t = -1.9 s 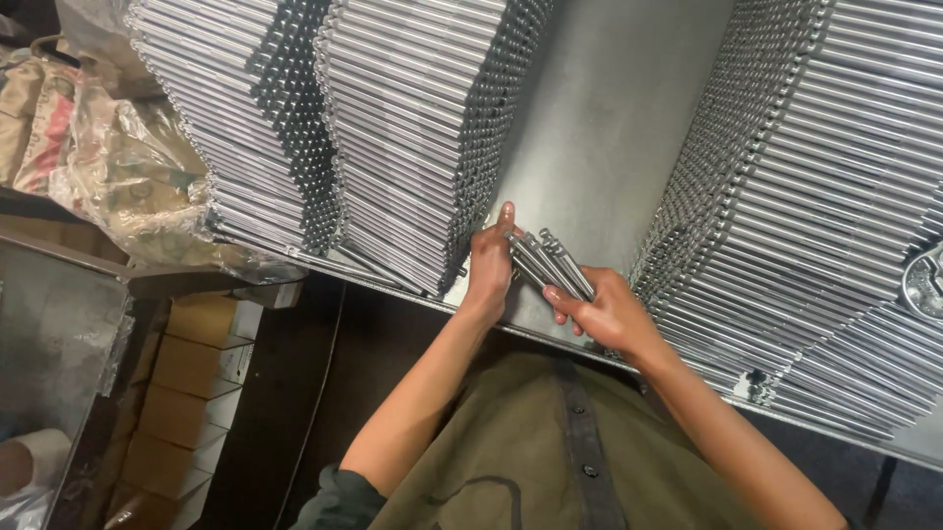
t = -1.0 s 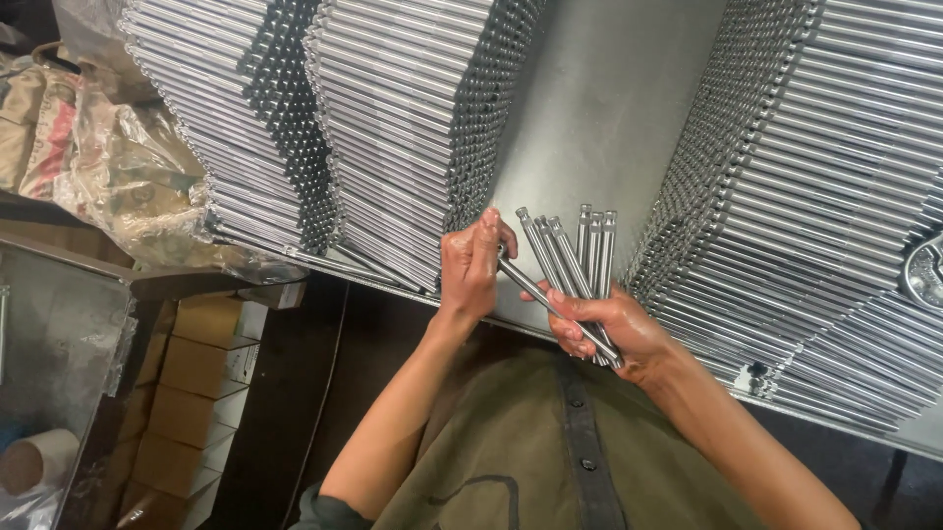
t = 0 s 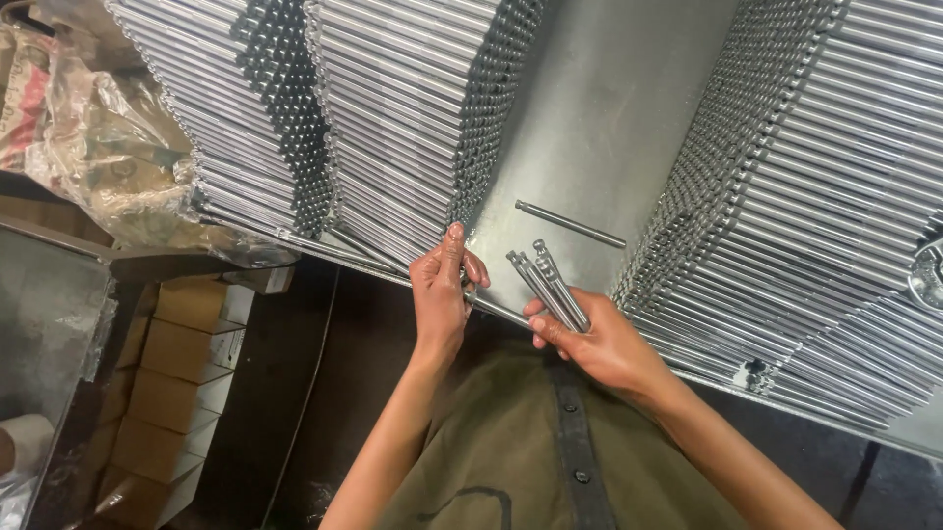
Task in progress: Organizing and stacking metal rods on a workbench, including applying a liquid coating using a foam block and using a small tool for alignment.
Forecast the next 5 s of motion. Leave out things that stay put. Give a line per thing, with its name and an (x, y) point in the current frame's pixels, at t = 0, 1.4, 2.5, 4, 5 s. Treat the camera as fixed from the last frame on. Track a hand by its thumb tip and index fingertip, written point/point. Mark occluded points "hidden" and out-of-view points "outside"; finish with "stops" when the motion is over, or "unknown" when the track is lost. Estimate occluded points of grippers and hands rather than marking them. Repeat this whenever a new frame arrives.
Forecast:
small cylindrical metal tool: (463, 280) hidden hidden (491, 252) hidden
bunch of steel rods: (548, 291) (554, 273) (539, 267) (532, 278) (543, 270)
left hand: (455, 225)/(480, 275) (462, 209)/(493, 246) (499, 206)/(504, 240) (457, 207)/(520, 258) (519, 207)/(547, 250)
right hand: (530, 320)/(529, 316) (573, 293)/(550, 261) (554, 287)/(524, 242) (527, 291)/(521, 271) (524, 274)/(530, 299)

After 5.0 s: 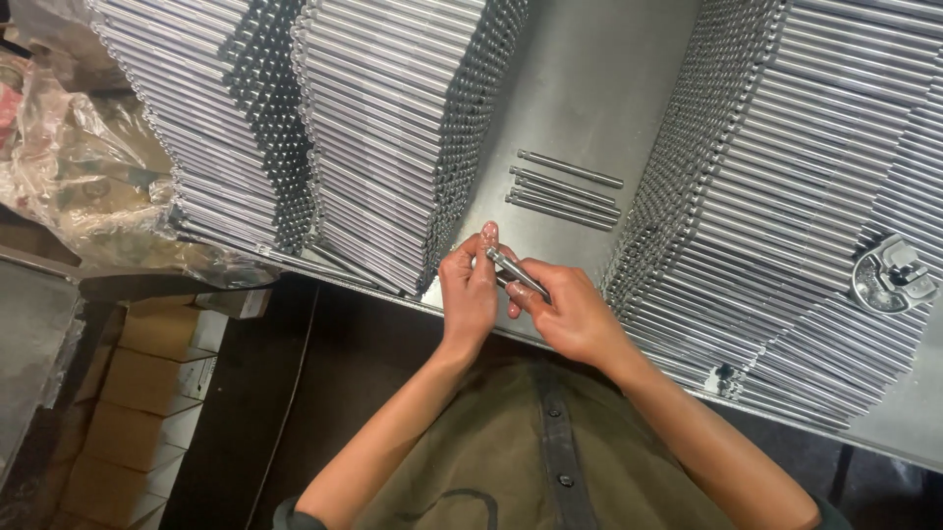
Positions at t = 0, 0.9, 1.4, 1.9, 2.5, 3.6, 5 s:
small cylindrical metal tool: hidden hidden hidden (586, 185) (582, 152) hidden hidden
bunch of steel rods: (519, 275) (566, 191) stops
bunch of steel rods: hidden hidden hidden (700, 194) (858, 194) (566, 281) (542, 281)
left hand: (497, 225)/(524, 266) (467, 199)/(490, 242) (473, 214)/(488, 256) (622, 180)/(623, 145) (623, 139)/(634, 132) (475, 218)/(499, 255) (480, 213)/(498, 236)
right hand: (502, 289)/(508, 313) (530, 263)/(512, 243) (807, 210)/(886, 189) (675, 214)/(763, 158) (795, 169)/(811, 159) (542, 304)/(551, 317) (568, 313)/(552, 272)

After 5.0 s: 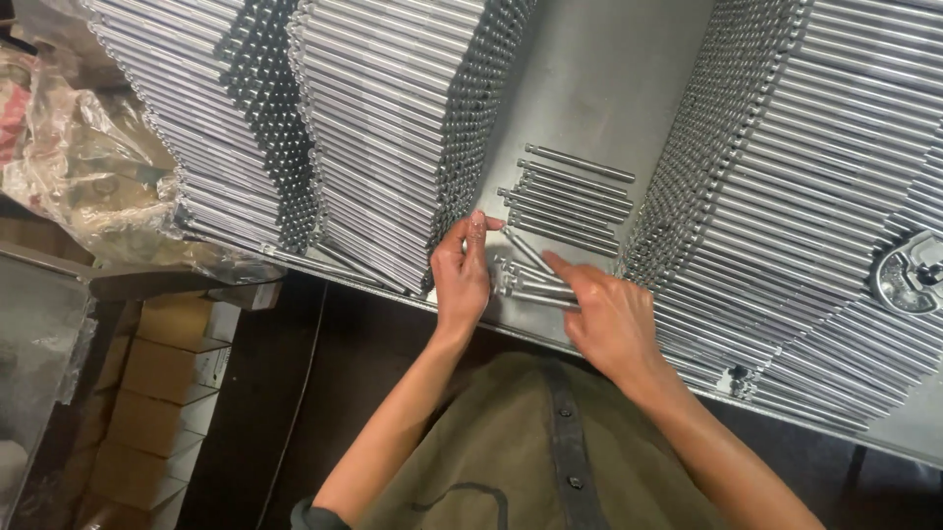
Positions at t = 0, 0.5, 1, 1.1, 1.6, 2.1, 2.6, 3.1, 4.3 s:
bunch of steel rods: (542, 280) (532, 284) (535, 287) (542, 282) (522, 287) (532, 284) (528, 291) (521, 299) (530, 271)
left hand: (476, 212)/(496, 235) (481, 214)/(499, 256) (503, 214)/(506, 259) (502, 216)/(506, 261) (480, 218)/(497, 259) (501, 215)/(513, 257) (494, 225)/(501, 262) (490, 239)/(506, 276) (469, 239)/(479, 279)
right hand: (568, 313)/(553, 271) (542, 314)/(526, 312) (524, 317)/(526, 333) (526, 313)/(531, 333) (517, 319)/(527, 326) (529, 305)/(520, 297) (527, 309)/(513, 300) (521, 316)/(514, 316) (518, 306)/(515, 271)

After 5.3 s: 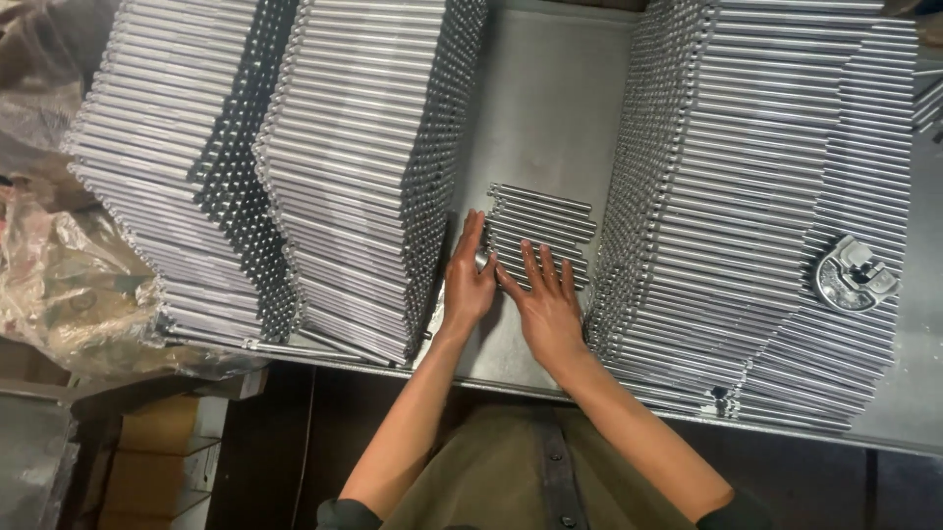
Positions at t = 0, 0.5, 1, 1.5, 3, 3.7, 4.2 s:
bunch of steel rods: (541, 221) (555, 166) (576, 85) (581, 48) (592, 32) (592, 30) (586, 35)
bunch of steel rods: (538, 268) (554, 222) (580, 138) (586, 85) (584, 100) (590, 79) (586, 83)
left hand: (494, 257)/(483, 211) (539, 257)/(551, 216) (564, 180)/(577, 144) (579, 125)/(581, 85) (561, 131)/(582, 89) (552, 130)/(591, 85) (572, 119)/(588, 82)
right hand: (527, 297)/(497, 268) (587, 299)/(562, 261) (710, 269)/(718, 234) (731, 225)/(734, 191) (733, 232)/(733, 197) (732, 233)/(733, 192) (732, 229)/(733, 189)

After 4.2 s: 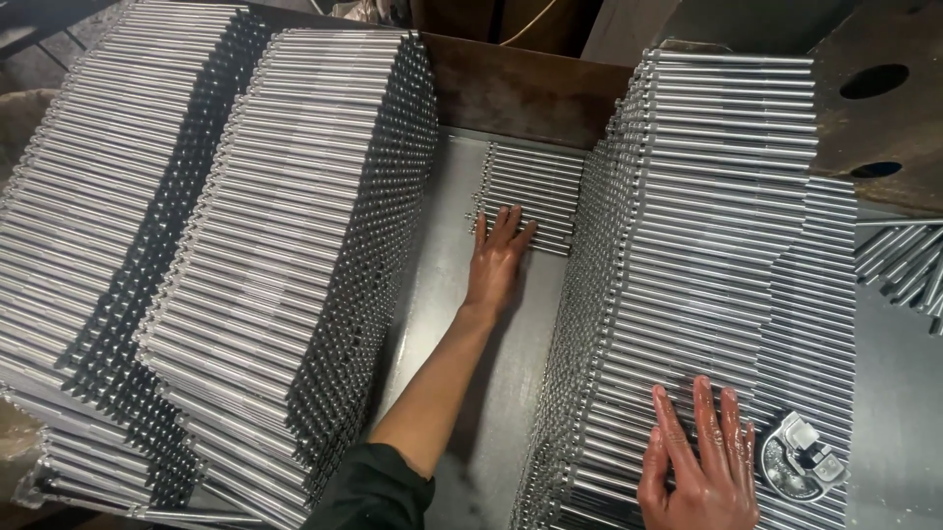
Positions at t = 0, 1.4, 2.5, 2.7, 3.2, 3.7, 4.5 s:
bunch of steel rods: (530, 175) (525, 202) hidden hidden hidden hidden hidden
bunch of steel rods: (526, 230) (491, 344) stops
bunch of steel rods: hidden (642, 372) (729, 411) (602, 405) (450, 503) (458, 490) (455, 518)
left hand: (519, 248)/(534, 218) (483, 343)/(485, 328) (421, 428)/(441, 462) (418, 414)/(443, 448) (403, 431)/(420, 472) (382, 431)/(409, 461) (395, 446)/(421, 484)
right hand: (660, 429)/(660, 389) (622, 403)/(687, 349) (674, 395)/(677, 376) (581, 446)/(594, 439) outside (478, 523)/(470, 497) outside

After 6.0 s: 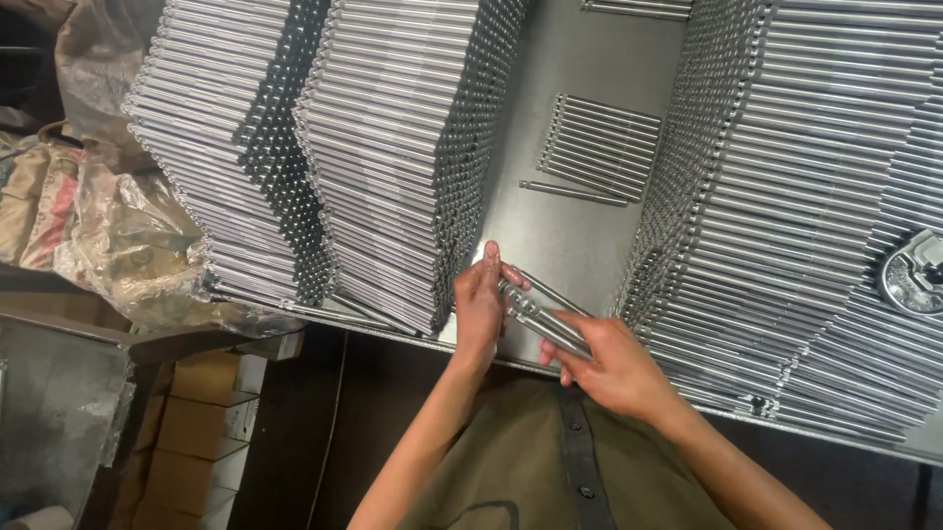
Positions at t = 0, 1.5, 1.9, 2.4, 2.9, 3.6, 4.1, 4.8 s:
bunch of steel rods: (545, 322) (534, 331) (533, 327) (536, 319) (551, 286) (560, 210) stops
bunch of steel rods: hidden hidden hidden hidden hidden hidden (668, 206) (909, 192)
left hand: (490, 244)/(518, 279) (495, 266)/(508, 305) (507, 277)/(524, 316) (497, 267)/(513, 302) (488, 257)/(511, 291) (501, 260)/(506, 284) (511, 258)/(515, 282) (584, 288)/(569, 273)
right hand: (548, 344)/(546, 342) (535, 342)/(523, 339) (528, 336)/(522, 353) (532, 339)/(517, 328) (537, 308)/(537, 267) (747, 216)/(849, 190) (654, 249)/(682, 174) (858, 168)/(866, 176)

